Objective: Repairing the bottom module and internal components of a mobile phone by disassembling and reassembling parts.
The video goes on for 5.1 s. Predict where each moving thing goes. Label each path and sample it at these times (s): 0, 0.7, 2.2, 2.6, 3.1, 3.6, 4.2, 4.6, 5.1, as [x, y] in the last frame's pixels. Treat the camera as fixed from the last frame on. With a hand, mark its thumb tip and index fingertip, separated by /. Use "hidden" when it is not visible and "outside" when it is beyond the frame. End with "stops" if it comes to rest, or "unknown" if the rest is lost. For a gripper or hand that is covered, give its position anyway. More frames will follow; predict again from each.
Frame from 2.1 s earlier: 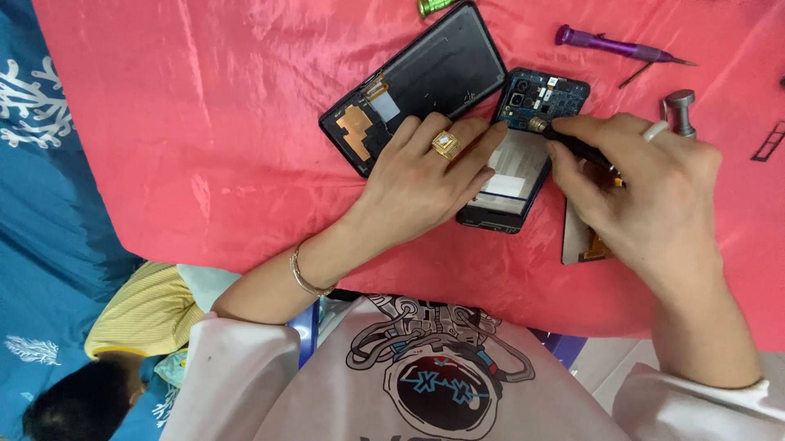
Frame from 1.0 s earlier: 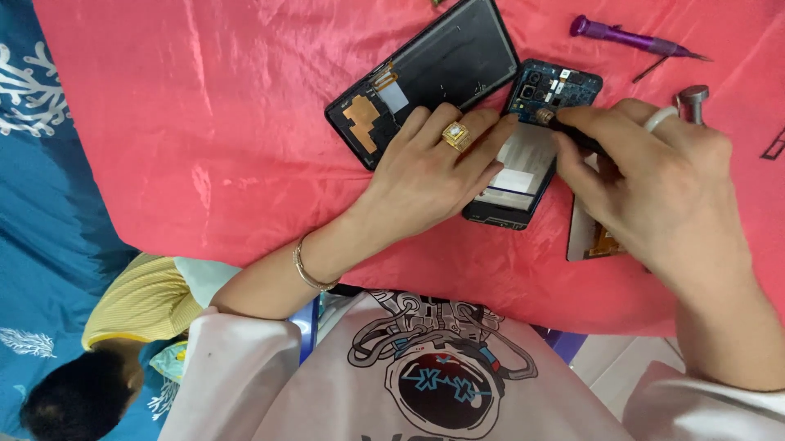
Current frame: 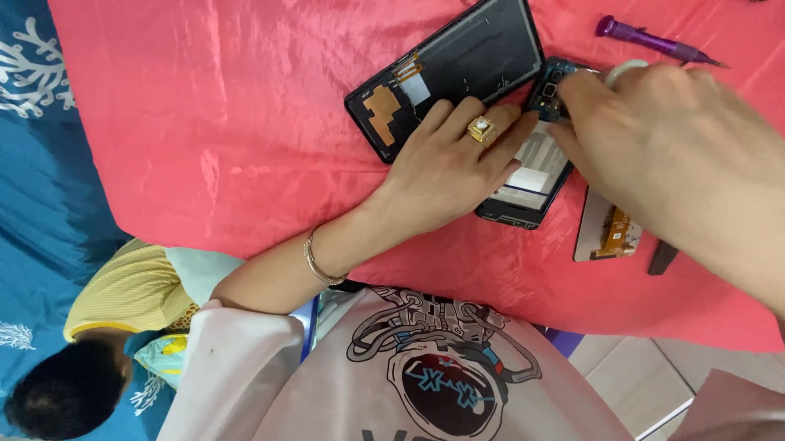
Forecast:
black-handled precision knife: hidden hidden hidden hidden hidden hidden [563, 85] [552, 71] [571, 72]
blue phone motherboard: [553, 88] [553, 88] [563, 88] [559, 83] [548, 82] [559, 73] [554, 57] stops
opened phone frame with silver battery bay: [536, 157] [536, 157] [536, 152] [533, 146] [529, 142] [533, 128] [529, 110] stops
left hand: [519, 157]/[529, 110] [511, 151]/[519, 107] [505, 142]/[498, 110] [485, 147]/[493, 108] [492, 143]/[487, 108] [484, 125]/[478, 83] [476, 113]/[474, 69] stops
right hand: [573, 125]/[606, 113] [571, 122]/[592, 102] [570, 103]/[617, 123] [561, 107]/[613, 117] [557, 99]/[590, 96] [578, 103]/[567, 64] [575, 82]/[603, 91] [563, 70]/[583, 70] [574, 69]/[582, 68]

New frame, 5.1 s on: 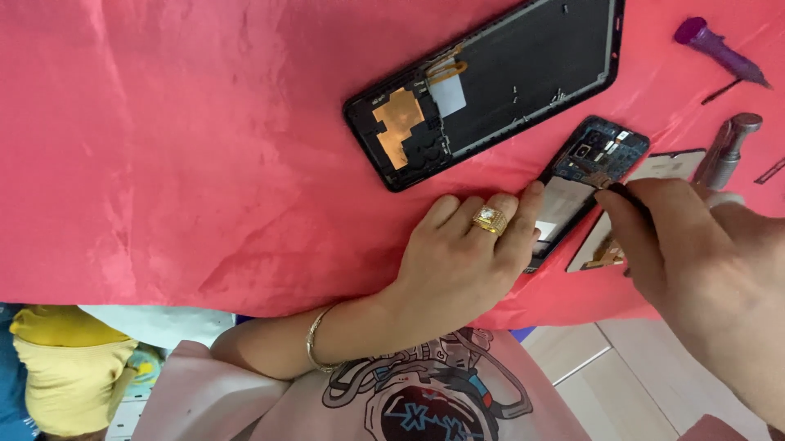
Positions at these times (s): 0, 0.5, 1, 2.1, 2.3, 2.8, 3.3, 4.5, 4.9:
left hand: [526, 218]/[534, 181] [531, 227]/[536, 186] [535, 234]/[541, 189] [540, 236]/[546, 191] [540, 229]/[548, 184] [537, 223]/[547, 180] stops
right hand: [631, 194]/[641, 197] [622, 203]/[642, 204] [626, 211]/[650, 196] [643, 226]/[639, 184] [632, 205]/[653, 206] [648, 215]/[630, 178] [644, 200]/[649, 172] [634, 214]/[638, 173] [657, 220]/[635, 176]

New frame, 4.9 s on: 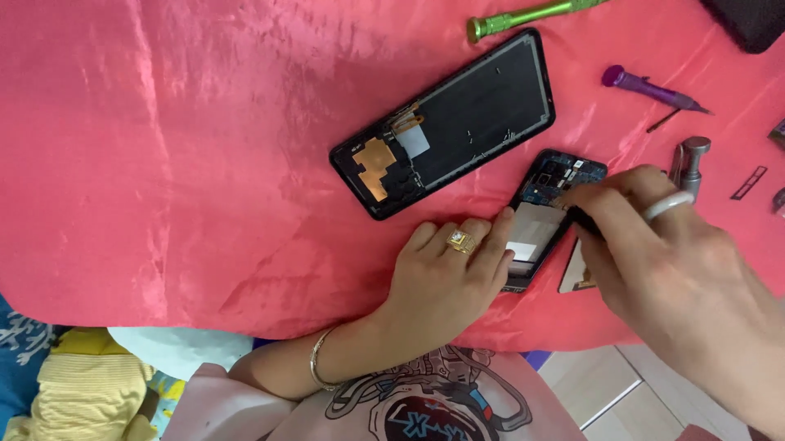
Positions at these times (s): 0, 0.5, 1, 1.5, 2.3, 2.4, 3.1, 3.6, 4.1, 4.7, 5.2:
black-handled precision knife: [585, 220] [586, 223] [597, 221] [603, 227] [622, 235] [621, 232] [623, 236] [626, 234] [630, 239] [614, 227] [617, 232]
left hand: [504, 245]/[507, 205] [505, 242]/[507, 204] [504, 242]/[507, 202] [504, 240]/[508, 203] [516, 245]/[521, 207] [520, 241]/[525, 210] [559, 216]/[569, 200] [559, 216]/[569, 200] [555, 217]/[561, 198] [546, 213]/[551, 195] [545, 214]/[549, 200]
right hand: [603, 235]/[576, 199] [600, 238]/[577, 199] [590, 226]/[595, 193] [600, 237]/[588, 209] [600, 238]/[602, 210] [601, 236]/[603, 208] [602, 234]/[611, 213] [607, 229]/[611, 209] [608, 232]/[613, 212] [612, 233]/[606, 209] [611, 237]/[605, 213]

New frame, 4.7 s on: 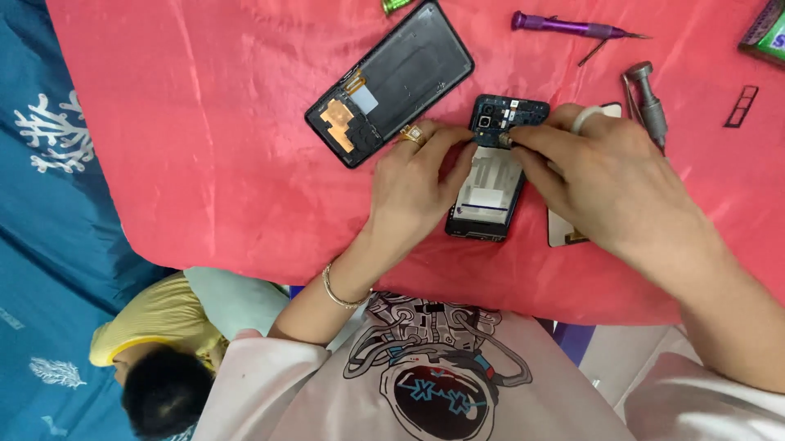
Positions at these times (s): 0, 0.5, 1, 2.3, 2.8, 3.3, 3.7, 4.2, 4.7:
black-handled precision knife: [530, 151] [530, 153] hidden [498, 130] [517, 135] [564, 146] [594, 173] [611, 182] [558, 151]
left hand: [468, 152]/[467, 134] [467, 153]/[468, 139] [470, 154]/[469, 136] [460, 148]/[462, 132] [463, 148]/[463, 134] [466, 142]/[463, 133] [465, 141]/[461, 133] [440, 154]/[438, 149] [392, 89]/[390, 80]
right hand: [528, 156]/[518, 135] [525, 159]/[514, 137] [526, 136]/[540, 146] [511, 136]/[530, 130] [522, 139]/[519, 126] [552, 154]/[540, 128] [577, 180]/[568, 152] [586, 185]/[588, 161] [556, 163]/[544, 132]

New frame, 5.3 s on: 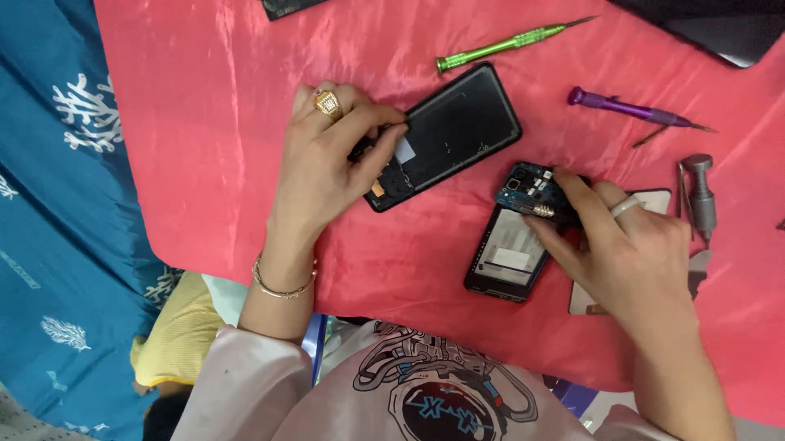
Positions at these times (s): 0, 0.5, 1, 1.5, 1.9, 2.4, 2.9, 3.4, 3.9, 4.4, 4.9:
black-handled precision knife: [564, 217] [567, 219] [556, 216] [543, 210] [548, 214] [548, 213] [570, 223] [556, 235] [546, 237] [556, 242] [555, 239]
blue phone motherboard: [534, 192] [545, 200] [542, 198] [543, 185] [545, 185] [543, 183] [537, 181] [526, 186] [519, 193] stops
left hand: [402, 128]/[399, 119] [397, 126]/[397, 118] [389, 129]/[387, 119] [383, 127]/[380, 125] [384, 132]/[380, 130] [385, 136]/[382, 135] [413, 165]/[413, 158] [498, 209]/[509, 168] [504, 210]/[517, 171] [500, 209]/[521, 175] [501, 210]/[519, 178]
right hand: [544, 207]/[569, 168] [548, 223]/[563, 176] [532, 219]/[551, 166] [520, 215]/[534, 159] [522, 225]/[537, 164] [528, 214]/[544, 159] [551, 219]/[559, 169] [548, 235]/[547, 181] [542, 229]/[542, 176] [549, 233]/[553, 185] [549, 225]/[552, 188]

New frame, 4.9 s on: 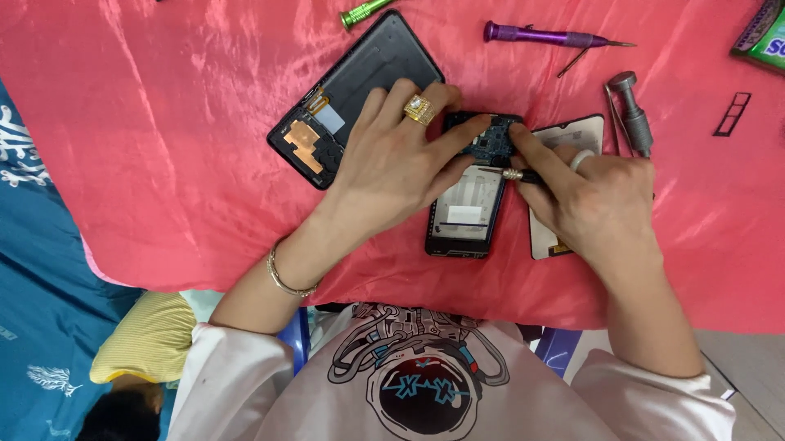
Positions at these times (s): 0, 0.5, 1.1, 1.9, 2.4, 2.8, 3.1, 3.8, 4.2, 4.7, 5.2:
black-handled precision knife: [531, 176] [545, 167] [544, 168] [550, 166] [523, 176] [514, 174] [509, 161] [505, 149] [535, 153] [705, 96] [617, 146]
blue phone motherboard: [488, 141] [495, 143] [489, 147] [484, 145] [486, 148] [475, 158] [466, 157] [471, 145] [478, 151] [513, 161] [513, 161]
left hand: [469, 152]/[483, 113] [471, 151]/[489, 113] [462, 155]/[470, 123] [448, 149]/[455, 122] [462, 158]/[468, 118] [458, 160]/[458, 128] [450, 163]/[452, 125] [450, 155]/[456, 114] [454, 153]/[460, 110] [330, 20]/outside [503, 171]/[535, 137]
right hand: [524, 162]/[521, 121] [520, 159]/[527, 134] [519, 160]/[531, 130] [523, 162]/[529, 125] [514, 164]/[514, 122] [505, 171]/[498, 133] [503, 164]/[500, 128] [497, 159]/[489, 122] [522, 158]/[512, 124] [667, 87]/[682, 65] [598, 143]/[603, 126]

